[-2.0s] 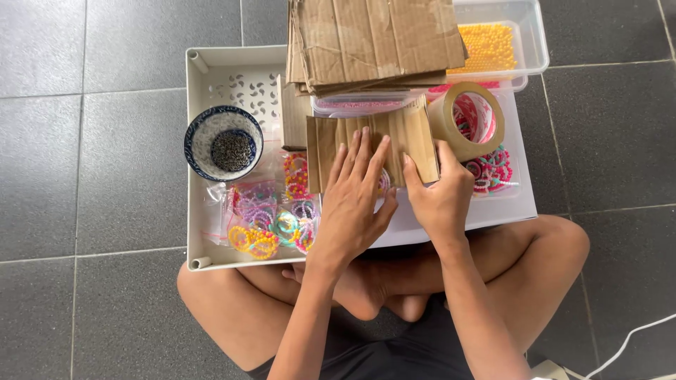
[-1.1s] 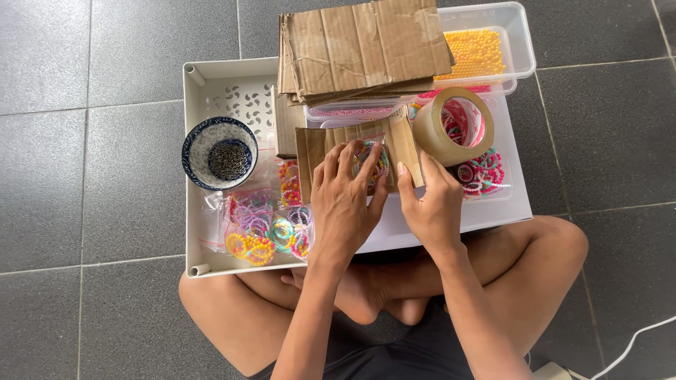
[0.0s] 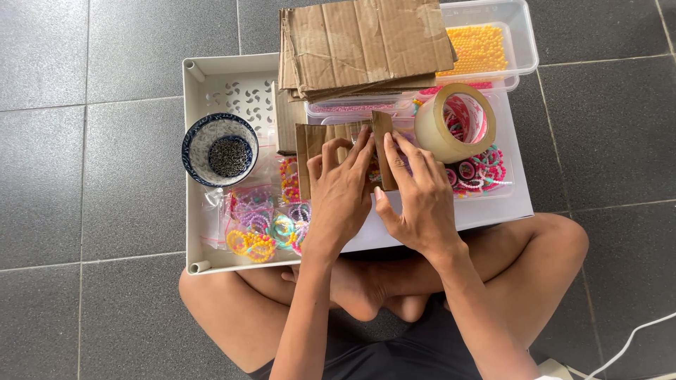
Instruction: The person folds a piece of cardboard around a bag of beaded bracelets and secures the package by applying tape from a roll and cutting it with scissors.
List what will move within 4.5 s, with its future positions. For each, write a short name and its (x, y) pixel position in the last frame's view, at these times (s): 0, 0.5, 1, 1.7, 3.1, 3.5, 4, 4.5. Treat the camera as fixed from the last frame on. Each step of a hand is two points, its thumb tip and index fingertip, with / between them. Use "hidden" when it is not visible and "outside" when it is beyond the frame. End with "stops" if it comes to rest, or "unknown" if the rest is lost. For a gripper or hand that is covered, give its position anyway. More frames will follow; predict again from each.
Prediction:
small clear bag of beaded bracelets: (372, 166) (362, 155) stops
left hand: (363, 184)/(373, 137) (363, 169)/(367, 143) (360, 165)/(367, 146) (354, 163)/(354, 144) (334, 158)/(305, 122) (336, 165)/(295, 127) (352, 164)/(356, 146) (354, 161)/(352, 132)
right hand: (375, 192)/(381, 136) (382, 175)/(373, 138) (376, 178)/(368, 141) (375, 175)/(371, 138) (376, 175)/(362, 138) (375, 177)/(361, 139) (376, 177)/(368, 136) (373, 176)/(364, 140)

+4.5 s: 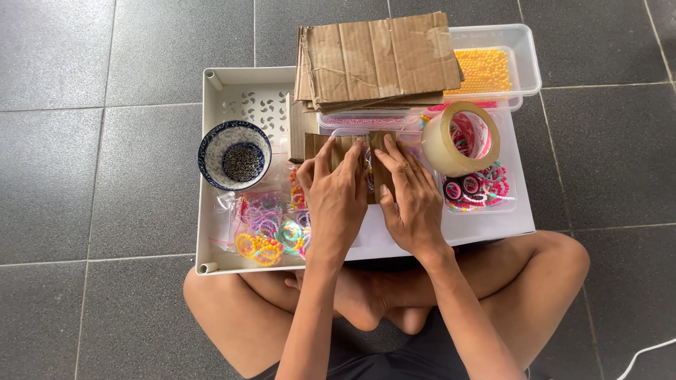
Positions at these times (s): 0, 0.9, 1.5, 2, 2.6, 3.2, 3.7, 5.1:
small folding cardboard piece: (349, 161) (351, 164) (349, 167) (355, 164) (364, 164) (365, 165) (371, 162) (378, 165)
left hand: (363, 171)/(363, 143) (369, 183)/(367, 159) (340, 174)/(300, 150) (352, 178)/(315, 143) (348, 176)/(349, 146) (356, 174)/(336, 142) (357, 174)/(348, 138) (360, 168)/(350, 157)
right hand: (382, 185)/(374, 151) (381, 185)/(372, 150) (382, 186)/(372, 150) (381, 188)/(372, 150) (382, 188)/(374, 151) (384, 187)/(375, 150) (383, 186)/(376, 150) (404, 179)/(411, 141)

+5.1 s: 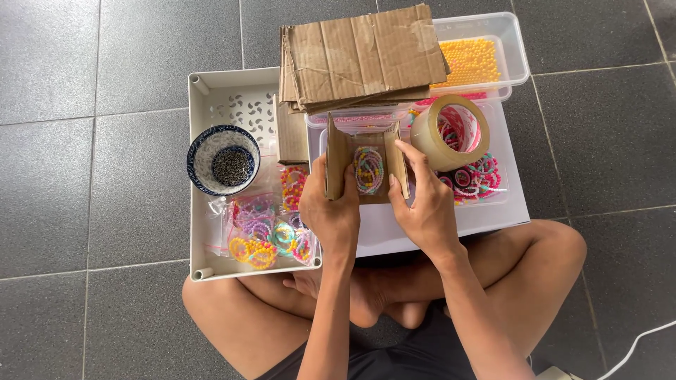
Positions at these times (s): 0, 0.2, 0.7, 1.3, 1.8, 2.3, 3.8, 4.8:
right hand: (392, 177)/(397, 138) (381, 176)/(402, 136) (371, 178)/(400, 137) (376, 175)/(396, 137) (369, 178)/(387, 140) (370, 178)/(385, 143) (371, 185)/(364, 149) (371, 188)/(358, 160)

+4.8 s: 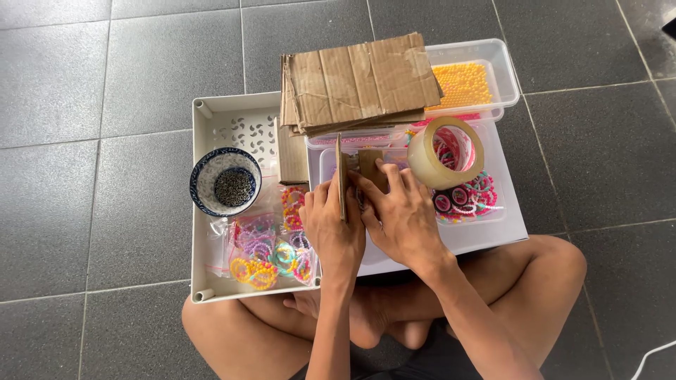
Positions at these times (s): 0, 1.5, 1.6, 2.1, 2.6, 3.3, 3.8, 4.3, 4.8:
left hand: (352, 196)/(342, 167) (355, 192)/(338, 171) (352, 190)/(332, 164) (349, 189)/(337, 176) (350, 194)/(330, 166) (352, 193)/(348, 170) (349, 195)/(362, 204) (369, 207)/(339, 162) (350, 179)/(350, 171)
right hand: (370, 208)/(356, 180) (370, 204)/(359, 159) (369, 200)/(366, 161) (365, 193)/(364, 178) (367, 197)/(361, 186) (364, 199)/(362, 188) (365, 201)/(363, 186) (377, 191)/(376, 181) (373, 197)/(374, 180)

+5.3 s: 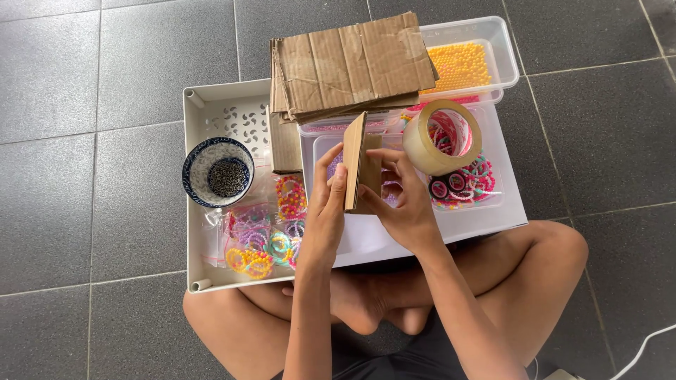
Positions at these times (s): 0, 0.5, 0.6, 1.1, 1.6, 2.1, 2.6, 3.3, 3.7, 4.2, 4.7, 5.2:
small folding cardboard piece: (361, 167) (355, 165) (356, 164) (353, 166) (349, 157) (365, 169) (372, 179) (374, 183) (376, 188) (378, 192) (355, 195) (351, 189)
left hand: (336, 168)/(338, 144) (347, 170)/(351, 160) (349, 167)/(352, 158) (348, 166)/(345, 160) (362, 167)/(355, 160) (376, 179)/(369, 152) (376, 185)/(373, 167) (380, 186)/(381, 165) (377, 188)/(371, 167) (378, 195)/(386, 169) (365, 207)/(357, 193) (368, 188)/(362, 174)
right hand: (354, 185)/(370, 149) (359, 184)/(368, 171) (363, 184)/(370, 177) (380, 193)/(387, 150) (380, 174)/(378, 142) (350, 186)/(388, 141) (363, 183)/(395, 145) (366, 184)/(383, 151) (357, 186)/(378, 166) (360, 179)/(376, 167) (359, 214)/(375, 184) (373, 195)/(373, 177)

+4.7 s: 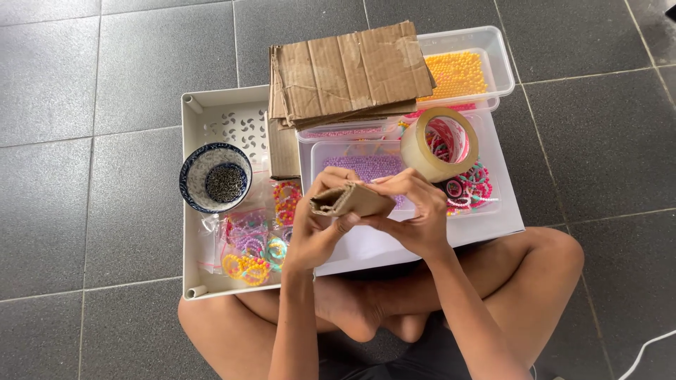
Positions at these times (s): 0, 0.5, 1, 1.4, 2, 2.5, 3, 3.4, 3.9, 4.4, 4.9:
small folding cardboard piece: (351, 201) (347, 194) (356, 184) (351, 183) (353, 191) (358, 191) (362, 179) (349, 186) (330, 203) (333, 195) (323, 193)
left hand: (361, 212)/(353, 198) (363, 193)/(357, 179) (341, 185)/(354, 154) (359, 184)/(356, 156) (364, 192)/(368, 170) (359, 187)/(371, 167) (376, 186)/(372, 152) (355, 181)/(357, 154) (350, 194)/(337, 189) (303, 175)/(309, 174) (293, 174)/(298, 182)
right hand: (355, 219)/(371, 189) (368, 200)/(369, 182) (382, 185)/(378, 169) (371, 186)/(373, 174) (354, 201)/(356, 193) (359, 194)/(363, 198) (359, 192)/(378, 154) (371, 192)/(379, 173) (362, 206)/(363, 198) (365, 203)/(359, 184) (356, 203)/(342, 192)

